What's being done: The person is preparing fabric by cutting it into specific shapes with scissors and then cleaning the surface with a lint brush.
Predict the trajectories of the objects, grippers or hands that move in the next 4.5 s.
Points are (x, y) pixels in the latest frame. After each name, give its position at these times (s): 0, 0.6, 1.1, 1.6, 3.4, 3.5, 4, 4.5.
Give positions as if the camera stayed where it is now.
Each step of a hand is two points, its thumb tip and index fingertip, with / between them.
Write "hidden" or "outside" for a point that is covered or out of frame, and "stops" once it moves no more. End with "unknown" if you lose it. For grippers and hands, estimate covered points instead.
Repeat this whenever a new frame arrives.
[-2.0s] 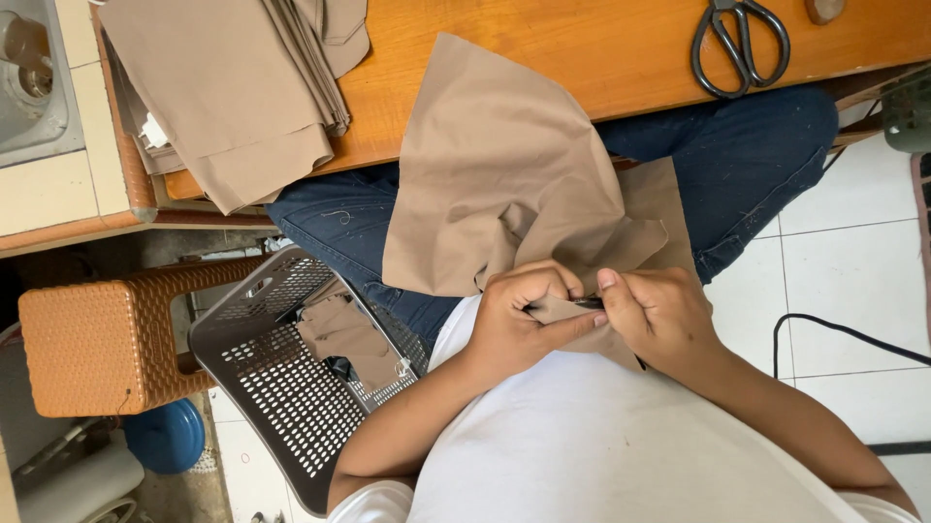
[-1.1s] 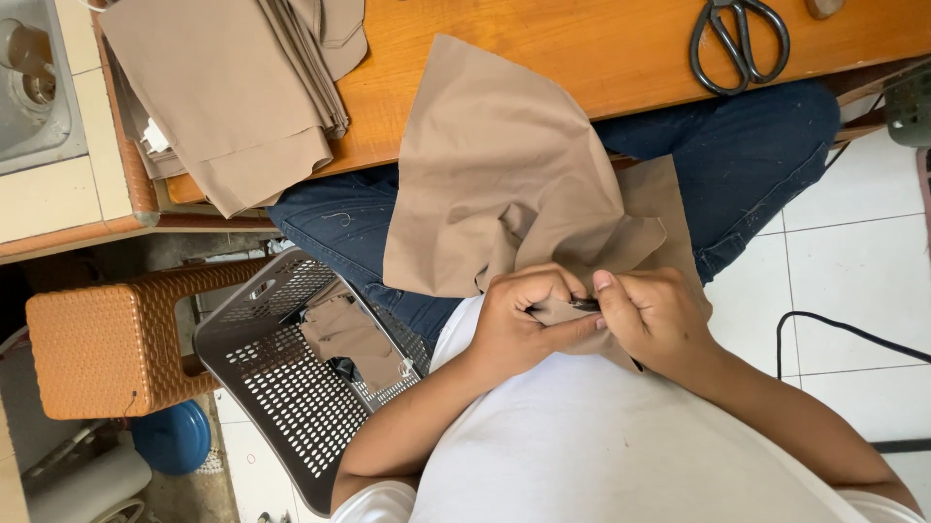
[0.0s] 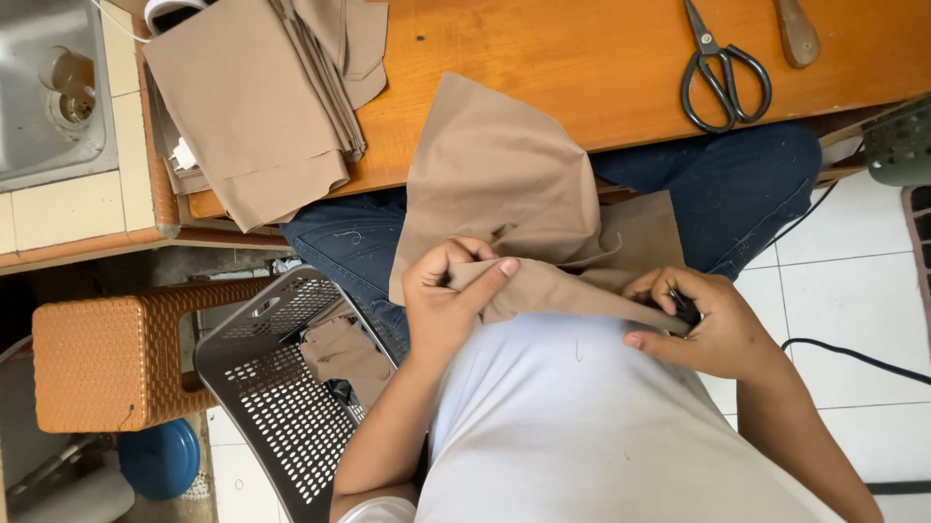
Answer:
tan fabric piece: (524, 218) (524, 238) (539, 220) (543, 144) outside outside outside (487, 70)
small black thread snips: (684, 307) (726, 289) (819, 172) (918, 88) hidden outside (774, 27) (754, 153)
left hand: (510, 265)/(460, 288) (421, 316)/(436, 297) (422, 208)/(414, 216) (258, 116)/(249, 132) outside outside (294, 76)/(306, 93) (275, 137)/(255, 128)
right hand: (629, 338)/(680, 316) (677, 313)/(721, 309) (768, 170)/(795, 191) (890, 57)/(897, 87) outside outside (713, 31)/(754, 49) (714, 129)/(736, 163)

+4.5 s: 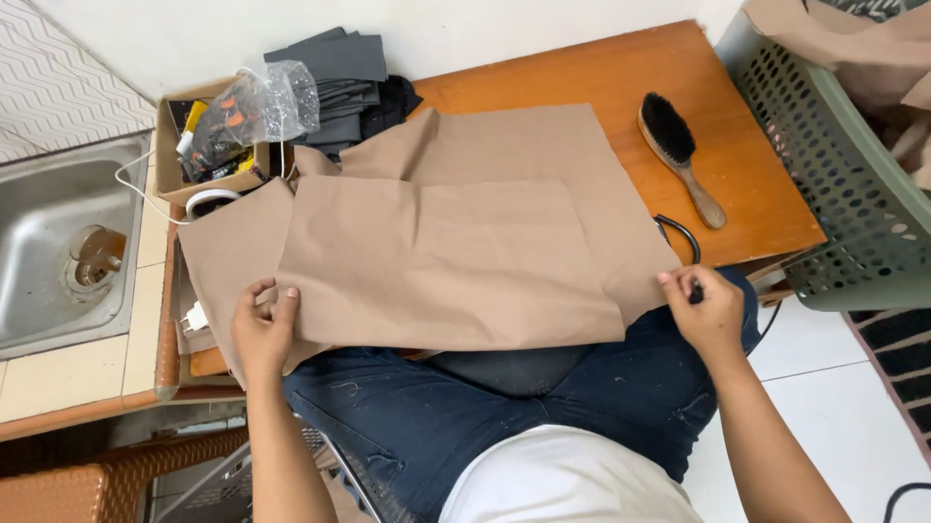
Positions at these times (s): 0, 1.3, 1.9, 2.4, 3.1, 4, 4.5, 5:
tan fabric piece: (473, 235) (466, 186) (451, 212) (444, 223) (445, 226) (443, 230) stops
small black thread snips: (695, 292) (622, 297) (594, 343) (589, 314) (588, 302) (584, 300) stops
left hand: (289, 293)/(271, 285) (556, 271)/(559, 214) (562, 290)/(567, 254) (557, 264)/(558, 228) (567, 293)/(566, 267) (555, 285)/(566, 279) stops
right hand: (660, 274)/(683, 300) (596, 288)/(620, 292) (592, 342)/(588, 357) (593, 296)/(574, 318) (593, 284)/(578, 311) stops

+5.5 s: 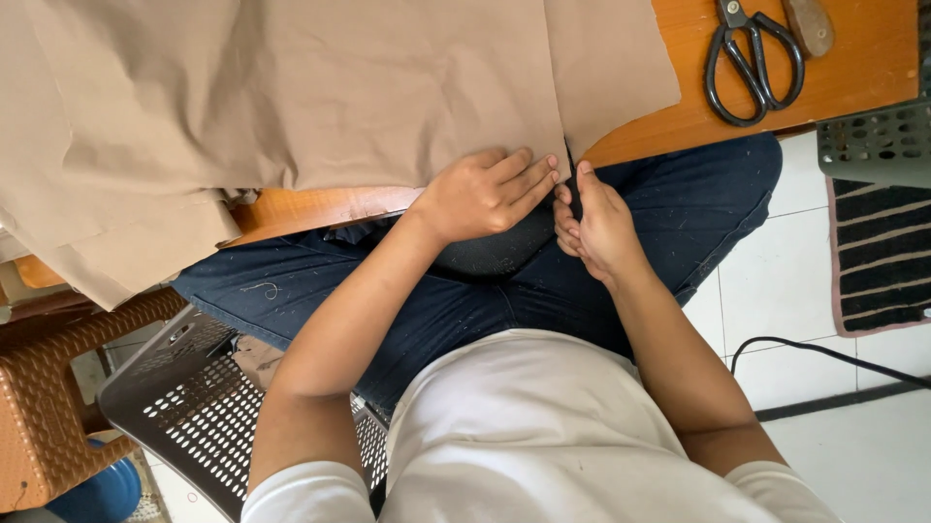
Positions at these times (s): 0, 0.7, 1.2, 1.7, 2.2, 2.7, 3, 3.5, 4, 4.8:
tan fabric piece: (371, 87) (374, 85) (372, 90) (370, 90) (369, 101) (367, 104) (367, 106) (368, 108) (365, 112) (363, 117)
small black thread snips: (573, 185) (579, 208) (575, 207) (575, 205) (572, 204) (569, 199) stops
left hand: (540, 183)/(557, 176) (564, 217)/(566, 184) (553, 147)/(539, 82) (560, 158)/(539, 82) (555, 160)/(538, 85) (562, 169)/(537, 85) (562, 167)/(538, 87) (558, 165)/(538, 88) (561, 169)/(536, 87) (564, 171)/(535, 88)
right hand: (590, 161)/(562, 202) (596, 188)/(568, 226) (587, 181)/(561, 225) (583, 183)/(561, 225) (585, 181)/(560, 222) (584, 181)/(560, 221) (581, 180)/(560, 222) (580, 173)/(559, 217) stops

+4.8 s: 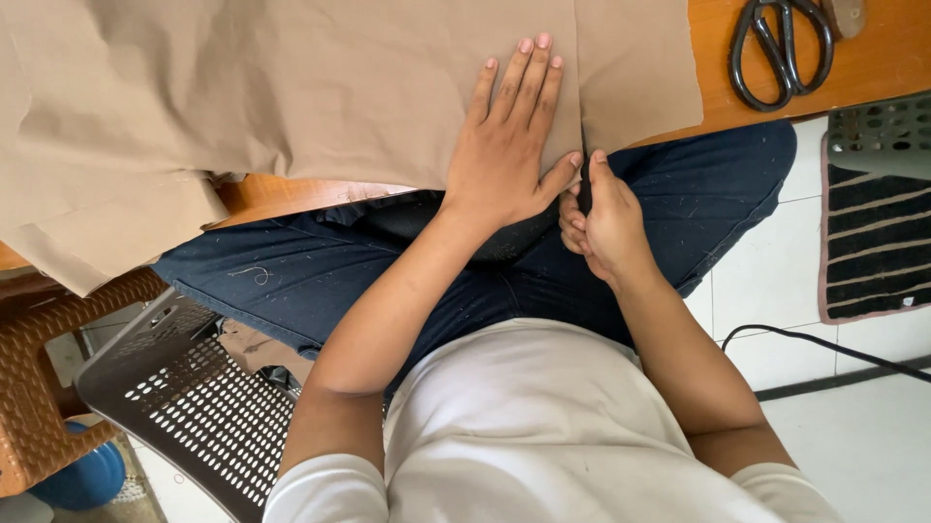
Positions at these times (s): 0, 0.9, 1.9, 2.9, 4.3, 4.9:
tan fabric piece: (367, 84) (365, 87) (364, 81) outside outside outside
small black thread snips: (585, 174) (583, 172) (583, 163) outside (688, 214) (734, 148)
wooden lint brush with black bristles: (845, 16) (845, 16) (845, 16) outside (602, 180) (711, 69)
left hand: (584, 151)/(557, 58) (581, 151)/(557, 56) (582, 151)/(559, 54) (580, 156)/(603, 63) (424, 98)/outside (553, 119)/(528, 32)
right hand: (600, 148)/(573, 197) (598, 146)/(571, 194) (604, 146)/(569, 192) outside (644, 224)/(667, 241) (707, 141)/(693, 177)

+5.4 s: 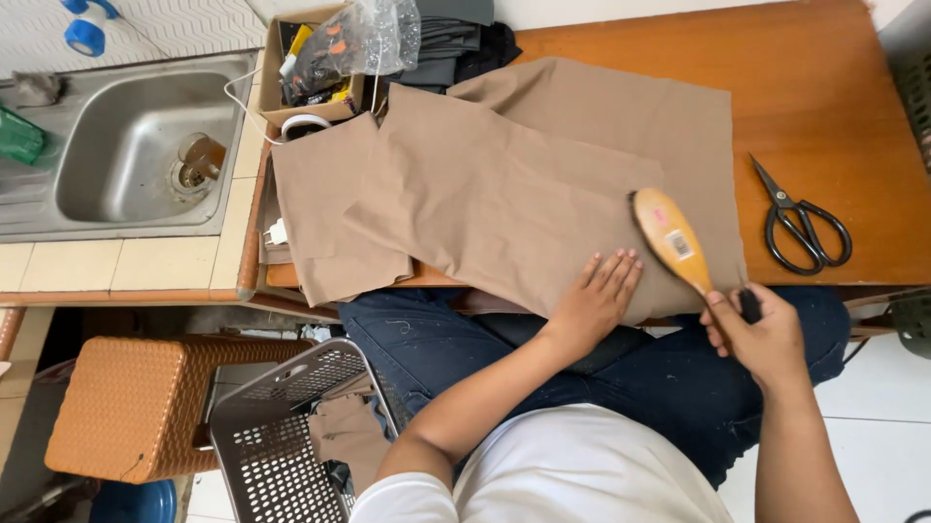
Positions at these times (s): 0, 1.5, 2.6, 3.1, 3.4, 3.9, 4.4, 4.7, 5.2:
tan fabric piece: (553, 189) (546, 225) (570, 247) (577, 244) (577, 250) (580, 250) (589, 236) (603, 234) (610, 232)
small black thread snips: (748, 301) (620, 301) (694, 149) (709, 118) (591, 190) (630, 177) (718, 162) (716, 165) (710, 168)
wooden lint brush with black bristles: (675, 247) (545, 300) (662, 114) (672, 94) (526, 209) (557, 179) (673, 119) (670, 122) (658, 121)
left hand: (621, 296)/(641, 265) (552, 372)/(563, 369) (560, 389)/(571, 393) (560, 394)/(570, 391) (561, 392)/(572, 386) (557, 393)/(568, 384) (600, 286)/(606, 267) (635, 225)/(644, 216) (605, 240)/(593, 239)
right hand: (711, 294)/(731, 317) (598, 318)/(617, 320) (674, 153)/(684, 166) (690, 125)/(698, 136) (571, 213)/(591, 217) (603, 192)/(631, 194) (692, 159)/(698, 173) (690, 163)/(696, 176) (682, 164)/(693, 177)

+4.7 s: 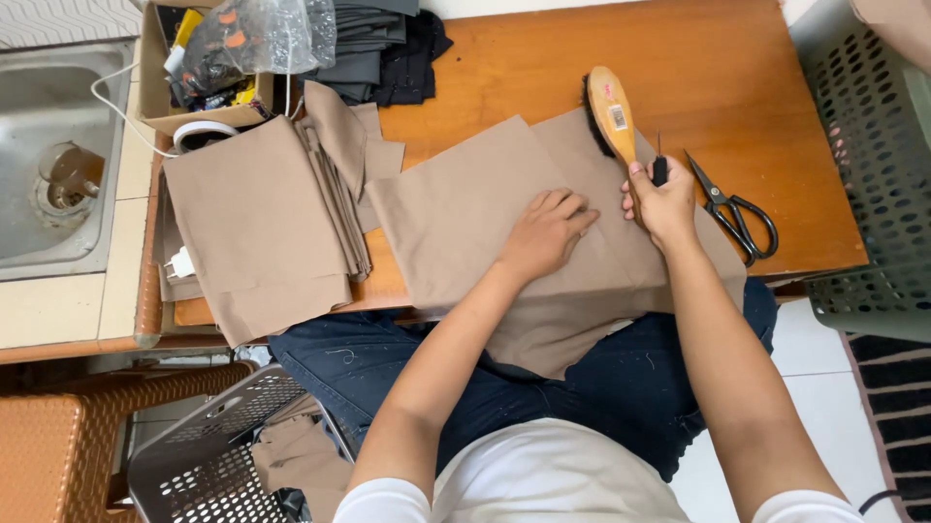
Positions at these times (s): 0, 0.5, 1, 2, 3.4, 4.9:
tan fabric piece: (553, 240) (559, 238) (556, 234) (549, 232) (563, 243) (528, 211)
small black thread snips: (659, 164) (654, 168) (638, 144) (629, 172) (509, 196) (648, 145)
wooden lint brush with black bristles: (614, 122) (602, 122) (588, 111) (568, 145) (444, 220) (636, 86)
left hand: (584, 229)/(593, 219) (555, 246)/(543, 246) (551, 253)/(542, 253) (570, 283)/(541, 283) (568, 302)/(548, 285) (508, 221)/(514, 167)
right hand: (633, 163)/(640, 176) (626, 164)/(638, 177) (614, 148)/(620, 165) (603, 176)/(610, 191) (497, 222)/(514, 219) (654, 124)/(661, 121)

